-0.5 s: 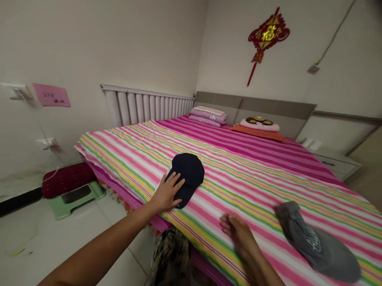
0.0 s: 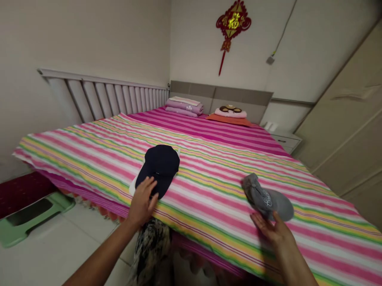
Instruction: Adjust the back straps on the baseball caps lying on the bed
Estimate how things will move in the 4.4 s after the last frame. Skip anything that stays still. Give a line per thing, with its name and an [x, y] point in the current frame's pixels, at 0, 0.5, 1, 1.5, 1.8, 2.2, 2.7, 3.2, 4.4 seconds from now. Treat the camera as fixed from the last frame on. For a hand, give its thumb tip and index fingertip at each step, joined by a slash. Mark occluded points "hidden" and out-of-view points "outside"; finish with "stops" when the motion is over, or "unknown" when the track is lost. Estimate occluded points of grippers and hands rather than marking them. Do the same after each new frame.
gray baseball cap with white lettering: [266, 199] [265, 197] [231, 190] [206, 223] [216, 226] [211, 256] outside outside [200, 269]
left hand: [157, 194]/[158, 182] [181, 242]/[188, 233] [192, 195]/[199, 194] [196, 219]/[200, 206] [215, 263]/[215, 251] [194, 200]/[200, 191] [207, 234]/[216, 218] [213, 227]/[216, 226] [211, 223]/[211, 227]
right hand: [267, 210]/[267, 211] [291, 197]/[287, 200] [241, 216]/[231, 207] [223, 229]/[220, 227] [220, 187]/[217, 190] [219, 211]/[213, 215] [226, 210]/[229, 228] [223, 214]/[220, 219] [218, 225]/[214, 223]

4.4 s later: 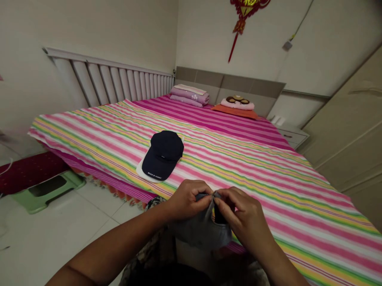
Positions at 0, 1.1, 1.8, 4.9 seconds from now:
gray baseball cap with white lettering: [202, 226] [198, 229] [201, 235] [156, 154]
left hand: [212, 197]/[212, 200] [211, 198]/[207, 204] [210, 200]/[205, 205] [150, 145]/[154, 151]
right hand: [218, 198]/[215, 196] [216, 206]/[212, 202] [221, 199]/[218, 189] [168, 155]/[165, 159]

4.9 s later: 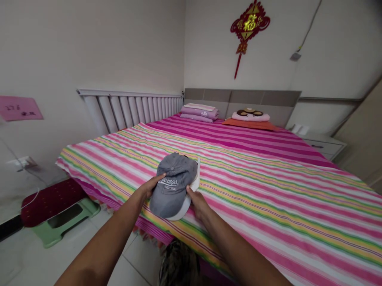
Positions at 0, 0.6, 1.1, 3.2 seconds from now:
gray baseball cap with white lettering: [174, 184] [182, 184] stops
left hand: [167, 174]/[171, 178] [177, 175]/[180, 178] [161, 209]/[160, 205] [166, 211]/[164, 215]
right hand: [187, 185]/[183, 188] [196, 181]/[190, 184] [202, 201]/[199, 204] [246, 275]/[242, 276]

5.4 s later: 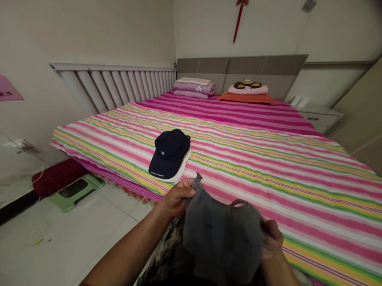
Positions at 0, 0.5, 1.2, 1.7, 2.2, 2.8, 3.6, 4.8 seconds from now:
gray baseball cap with white lettering: [222, 237] [220, 244] [216, 261] [199, 249] [195, 256] [193, 254] [192, 257] [190, 261]
left hand: [196, 192]/[201, 191] [207, 197]/[211, 194] [213, 208]/[215, 210] [206, 204]/[207, 205] [204, 211]/[204, 209] [201, 211]/[202, 208] [202, 215]/[203, 212] [200, 215]/[200, 213]

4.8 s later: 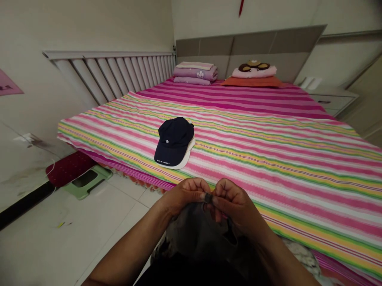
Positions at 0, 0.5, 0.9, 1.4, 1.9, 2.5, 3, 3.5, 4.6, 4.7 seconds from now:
left hand: [207, 196]/[207, 194] [206, 192]/[208, 190] [208, 195]/[208, 193] [212, 193]/[213, 195] [211, 193]/[212, 194] [213, 192]/[212, 194] [214, 195]/[209, 196] [211, 195]/[208, 194] [217, 200]/[213, 202] [217, 200]/[215, 203]
right hand: [211, 198]/[219, 197] [214, 195]/[221, 195] [215, 196]/[223, 193] [213, 191]/[208, 185] [213, 187]/[214, 190] [220, 180]/[221, 184] [222, 184]/[227, 188] [218, 188]/[222, 192] [218, 199]/[224, 203] [219, 199]/[224, 204]

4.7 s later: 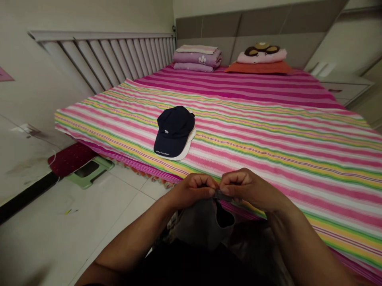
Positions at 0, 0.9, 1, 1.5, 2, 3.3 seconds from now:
gray baseball cap with white lettering: [205, 223] [210, 220] [210, 219] [213, 222] [216, 216] [249, 253]
left hand: [217, 192]/[215, 194] [216, 183]/[217, 184] [217, 182]/[217, 182] [220, 183]/[222, 185] [220, 179]/[218, 185] [270, 222]/[250, 228]
right hand: [220, 191]/[224, 196] [228, 188]/[228, 184] [228, 189]/[227, 182] [226, 186]/[225, 181] [223, 180]/[221, 180] [266, 208]/[270, 222]

